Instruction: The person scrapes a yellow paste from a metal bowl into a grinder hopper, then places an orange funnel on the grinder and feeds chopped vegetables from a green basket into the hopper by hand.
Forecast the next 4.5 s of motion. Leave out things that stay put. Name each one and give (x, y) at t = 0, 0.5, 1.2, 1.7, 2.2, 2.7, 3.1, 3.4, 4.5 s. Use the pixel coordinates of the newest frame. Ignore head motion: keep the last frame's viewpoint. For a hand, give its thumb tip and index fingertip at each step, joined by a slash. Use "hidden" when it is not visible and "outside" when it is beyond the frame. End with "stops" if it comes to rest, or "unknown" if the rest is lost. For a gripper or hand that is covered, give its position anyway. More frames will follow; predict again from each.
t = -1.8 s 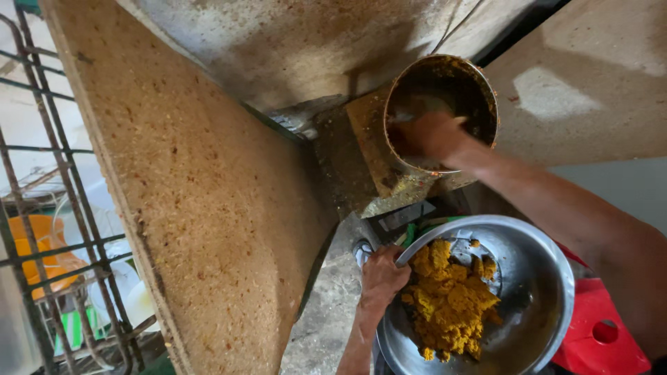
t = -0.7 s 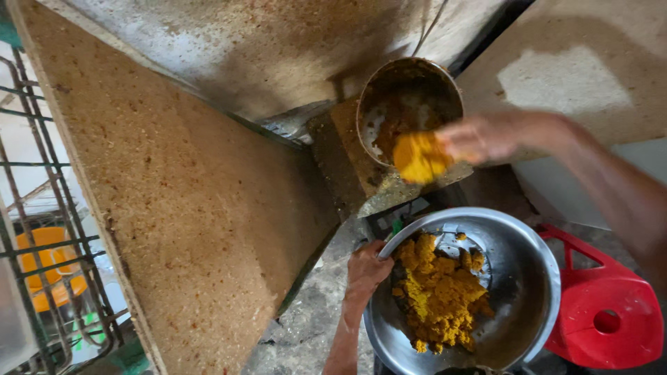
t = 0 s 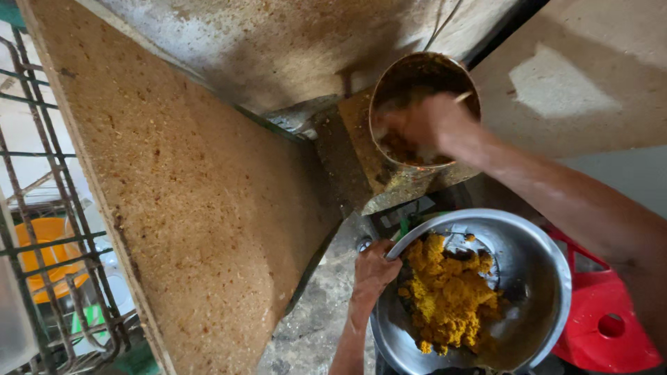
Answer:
steel bowl with yellow paste: (470, 296) (473, 294) (474, 294) (474, 289) (477, 285) (480, 286) (478, 284) (476, 283) (470, 289)
paste-stained plastic spoon: (432, 112) (457, 100) (467, 96) (452, 99) (448, 86) (464, 95) (448, 82) (457, 119) (450, 130)
right hand: (426, 135)/(414, 126) (423, 125)/(421, 121) (448, 124)/(444, 114) (424, 120)/(402, 102) (418, 109)/(421, 102) (437, 117)/(434, 111) (422, 120)/(414, 114) (457, 125)/(449, 122) (482, 151)/(467, 128)

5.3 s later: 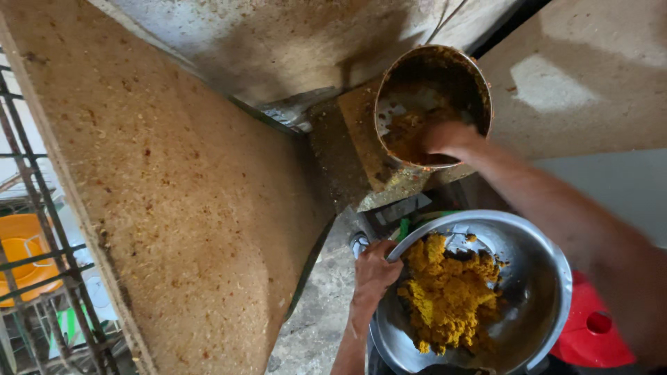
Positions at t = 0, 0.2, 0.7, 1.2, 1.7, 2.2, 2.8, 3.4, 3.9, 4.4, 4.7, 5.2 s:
steel bowl with yellow paste: (470, 297) (471, 299) (470, 299) (469, 300) (466, 292) (463, 290) (469, 294) (468, 276) (462, 270) (467, 271) (468, 271) (465, 267)
paste-stained plastic spoon: (420, 134) (411, 134) (464, 183) (456, 115) (443, 119) (434, 123) (458, 176) (436, 74) (440, 127) (468, 187) (459, 170) (444, 110)
right hand: (423, 137)/(426, 137) (415, 137)/(424, 141) (478, 192)/(456, 181) (485, 143)/(469, 110) (417, 117)/(422, 118) (398, 146)/(394, 137) (475, 179)/(457, 170) (424, 109)/(404, 102) (459, 120)/(443, 114) (495, 192)/(465, 183) (488, 181)/(453, 170) (426, 136)/(421, 135)

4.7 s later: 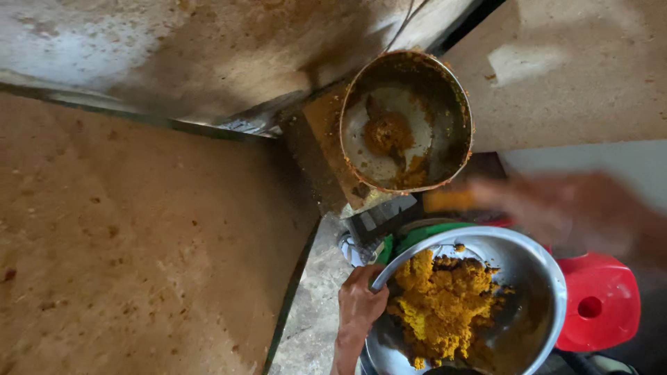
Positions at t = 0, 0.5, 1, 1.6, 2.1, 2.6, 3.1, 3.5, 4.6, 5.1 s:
steel bowl with yellow paste: (466, 307) (465, 306) (460, 307) (459, 312) (452, 310) (459, 314) (427, 286) (438, 299) (542, 306) (547, 305)
paste-stained plastic spoon: (464, 199) (448, 119) (418, 125) (377, 156) (383, 112) (392, 135) (510, 265) (535, 332) (602, 359) (600, 352)
left hand: (381, 282)/(381, 267) (379, 283)/(379, 265) (375, 283)/(376, 266) (374, 281)/(376, 266) (369, 279)/(370, 263) (377, 275)/(376, 260) (366, 256)/(357, 247) (379, 292)/(362, 289) (526, 270)/(511, 258) (562, 235)/(553, 237)
right hand: (498, 216)/(456, 199) (424, 148)/(419, 148) (389, 148)/(376, 145) (385, 157)/(388, 158) (387, 114)/(391, 125) (404, 141)/(390, 132) (523, 286)/(531, 266) (529, 344)/(532, 333) (602, 357)/(599, 356) (599, 350)/(597, 352)

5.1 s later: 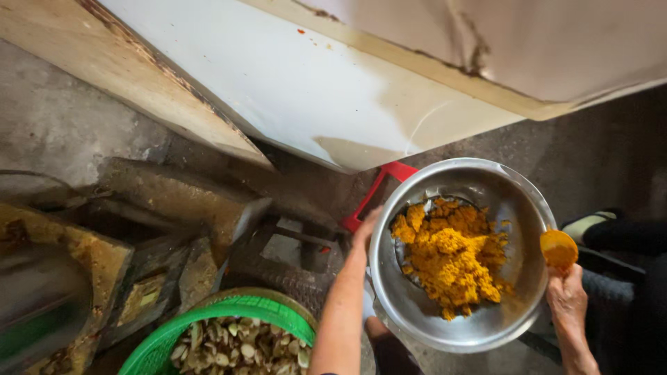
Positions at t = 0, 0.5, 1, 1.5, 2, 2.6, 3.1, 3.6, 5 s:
steel bowl with yellow paste: (464, 255) (447, 249) (456, 254) stops
paste-stained plastic spoon: (560, 261) (541, 236) (471, 280) (503, 314) (500, 305) (497, 295) (451, 276) (485, 271) hidden
left hand: (384, 194)/(394, 194) (362, 200)/(372, 200) (487, 338)/(484, 299) (501, 341)/(496, 299) (466, 287)/(453, 255) (484, 283)/(468, 249) (416, 271)/(439, 255) (425, 294)/(420, 283) outside
right hand: (553, 264)/(562, 262) (542, 244)/(547, 232) (481, 307)/(468, 281) (518, 328)/(506, 327) (514, 328)/(498, 313) (509, 319)/(496, 291) (458, 309)/(463, 276) (490, 301)/(496, 273) outside

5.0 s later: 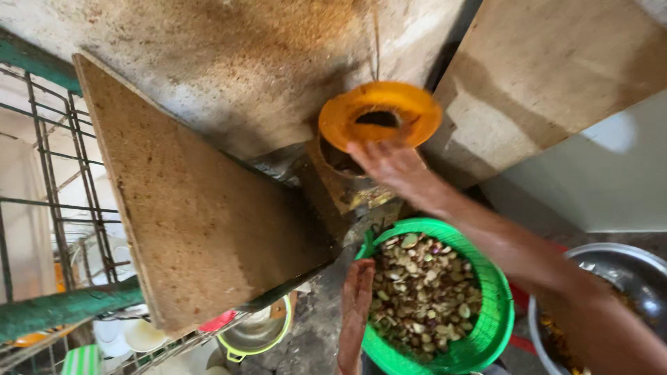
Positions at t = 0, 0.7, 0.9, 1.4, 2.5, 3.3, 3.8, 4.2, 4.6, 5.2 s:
orange funnel with cut-out hole: (379, 117) (364, 132) stops
shallow orange plastic dish: hidden hidden hidden outside (429, 315) (419, 306) (403, 324) (379, 310) (333, 172) (306, 132)
handful of chopped vegetables: hidden hidden hidden hidden hidden (420, 299) (404, 298) (377, 275) (338, 146) (348, 131)
left hand: (370, 268)/(371, 265) (368, 223)/(369, 217) (389, 217)/(393, 203) (386, 198)/(389, 189) (401, 345)/(396, 316) (419, 322)/(392, 297) (400, 359)/(399, 352) (381, 352)/(378, 340) (332, 199)/(325, 184) (320, 159)/(281, 123)
right hand: (387, 163)/(364, 144) (424, 180)/(423, 170) (478, 254)/(478, 239) outside (447, 300)/(441, 270) (430, 296)/(438, 271) (402, 307)/(393, 289) (375, 299)/(363, 278) (334, 156)/(326, 136) (355, 131)/(343, 108)

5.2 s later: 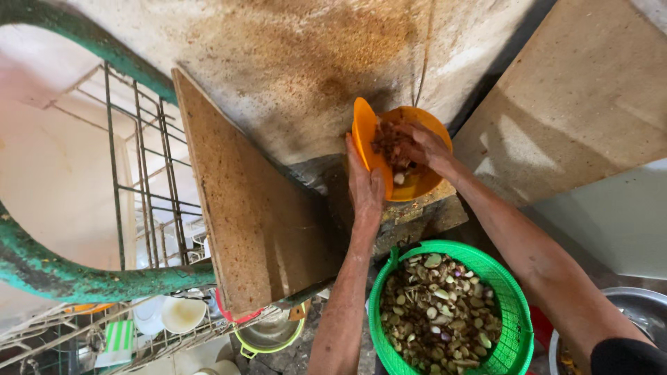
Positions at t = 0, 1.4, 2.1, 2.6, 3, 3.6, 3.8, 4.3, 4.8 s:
shallow orange plastic dish: (371, 148) (387, 149) (398, 148) (399, 148) (396, 153) (423, 309) (438, 310) (434, 346) (406, 314)
handful of chopped vegetables: (394, 149) (396, 131) hidden hidden hidden hidden hidden hidden hidden
handful of chopped vegetables: hidden hidden hidden hidden hidden hidden (443, 295) (436, 324) (410, 289)
left hand: (374, 172)/(346, 136) (371, 178)/(344, 143) (379, 176)/(358, 139) (376, 178)/(357, 140) (379, 179)/(361, 143) (411, 320)/(391, 295) (427, 325)/(403, 300) (417, 364)/(412, 353) (382, 343)/(382, 330)
right hand: (401, 150)/(393, 128) (399, 162)/(391, 156) (397, 144)/(389, 129) (402, 137)/(394, 124) (421, 143)/(401, 128) (454, 290)/(446, 273) (448, 284)/(448, 264) (435, 329)/(423, 311) (408, 310)/(400, 294)

